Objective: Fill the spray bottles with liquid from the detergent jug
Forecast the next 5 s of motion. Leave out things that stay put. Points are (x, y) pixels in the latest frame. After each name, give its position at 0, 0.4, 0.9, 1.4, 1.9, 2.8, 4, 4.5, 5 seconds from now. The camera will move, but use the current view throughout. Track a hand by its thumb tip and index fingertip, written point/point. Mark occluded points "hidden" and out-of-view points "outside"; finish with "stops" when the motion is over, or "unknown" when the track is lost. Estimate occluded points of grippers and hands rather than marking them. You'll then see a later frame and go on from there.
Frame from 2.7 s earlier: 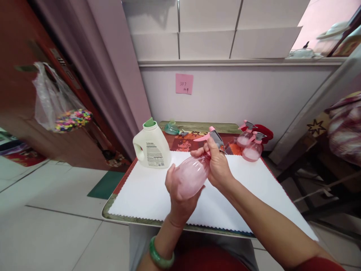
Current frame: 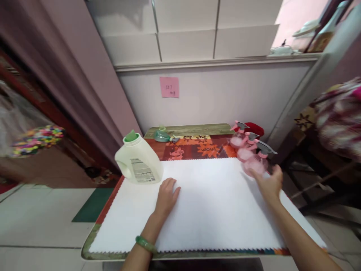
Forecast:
teal spray bottle body: (162, 135) (162, 135) (162, 135) (165, 141) (176, 180) (190, 204) (197, 213) (173, 214) (186, 165)
gray and green spray head with tube: (174, 139) (174, 139) (170, 141) (174, 133) (182, 150) (208, 173) (205, 167) (228, 127) (224, 161)
left hand: (178, 186)/(178, 182) (175, 189)/(176, 184) (175, 190)/(175, 183) (173, 190)/(174, 184) (191, 186)/(164, 173) (199, 211)/(188, 192) (204, 225)/(196, 193) (162, 212)/(175, 207) (194, 173)/(179, 160)
right hand: (251, 168)/(269, 162) (197, 164)/(199, 157) (171, 147)/(168, 138) (171, 134)/(173, 134) (174, 154)/(178, 154) (195, 169)/(192, 177) (193, 177)/(199, 183) (213, 127)/(220, 134) (226, 163)/(227, 161)

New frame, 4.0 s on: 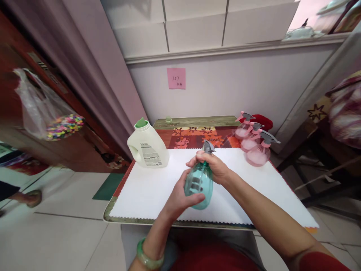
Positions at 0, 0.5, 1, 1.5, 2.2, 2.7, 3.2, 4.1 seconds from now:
teal spray bottle body: (199, 186) (178, 190) (191, 152) (199, 148) stops
gray and green spray head with tube: (208, 149) (232, 115) (228, 150) stops
white detergent jug: (148, 147) (148, 147) (148, 147) (148, 147) (147, 149) (154, 149) (168, 149) (134, 158)
left hand: (205, 194)/(199, 172) (169, 185)/(180, 185) (198, 158)/(185, 146) (208, 157)/(192, 141) (121, 211)/(108, 209) (128, 211)/(124, 207) (150, 177)/(145, 177) (142, 170)/(130, 164)
right hand: (196, 156)/(201, 162) (218, 115)/(224, 122) (230, 152)/(231, 150) (224, 158)/(228, 149) (141, 150)/(160, 127) (151, 143)/(159, 134) (176, 146)/(179, 138) (178, 144)/(176, 139)

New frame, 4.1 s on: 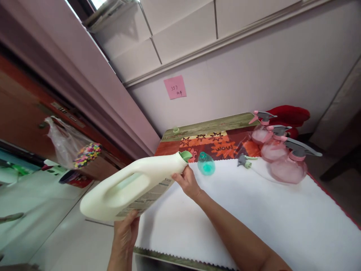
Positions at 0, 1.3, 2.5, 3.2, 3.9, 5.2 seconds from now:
white detergent jug: (135, 187) (144, 166) (145, 162) (144, 160) (144, 160) (141, 161)
left hand: (138, 207)/(130, 196) (144, 182)/(137, 170) (142, 178)/(137, 166) (143, 176)/(136, 164) (143, 176)/(136, 165) (140, 178)/(133, 166)
right hand: (171, 175)/(172, 164) (182, 159)/(183, 155) (185, 156)/(185, 151) (186, 156)/(185, 150) (186, 156)/(185, 151) (184, 157)/(183, 152)

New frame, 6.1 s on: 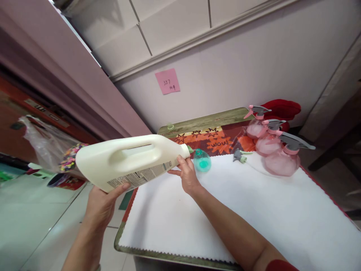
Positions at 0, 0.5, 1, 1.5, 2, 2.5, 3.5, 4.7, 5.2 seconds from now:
left hand: (131, 182)/(122, 166) (129, 183)/(122, 169) (128, 185)/(120, 171) (127, 185)/(119, 170) (127, 185)/(119, 171) (126, 185)/(118, 171) (126, 185)/(117, 171) (125, 185)/(117, 171) (124, 185)/(113, 166)

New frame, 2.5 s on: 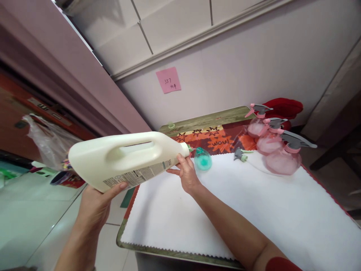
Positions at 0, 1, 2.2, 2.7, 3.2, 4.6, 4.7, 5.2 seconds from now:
white detergent jug: (128, 160) (128, 160) (127, 159) (127, 159) (127, 158) (129, 153) stops
left hand: (128, 183)/(119, 168) (127, 183)/(118, 169) (127, 183)/(118, 169) (125, 182)/(115, 164) (125, 182)/(115, 164) (127, 177)/(117, 158) (127, 177)/(117, 159) (129, 175)/(120, 157)

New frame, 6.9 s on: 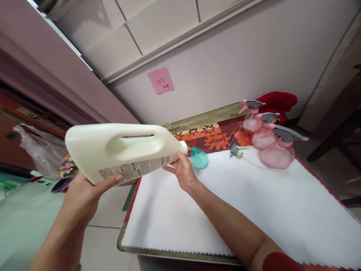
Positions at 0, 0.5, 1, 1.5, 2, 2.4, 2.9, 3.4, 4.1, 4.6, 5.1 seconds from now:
white detergent jug: (124, 152) (124, 150) (126, 146) (128, 144) (129, 141) (130, 139) (132, 139) (130, 142) (156, 174) (151, 182) (155, 182)
right hand: (178, 151)/(172, 148) (179, 150)/(173, 147) (180, 149)/(173, 147) (181, 148)/(174, 146) (182, 148)/(174, 145) (183, 147)/(175, 145) (183, 147)/(175, 145) (182, 148)/(174, 146) (160, 171)/(168, 154) (148, 193)/(153, 161) (228, 192)/(230, 185)

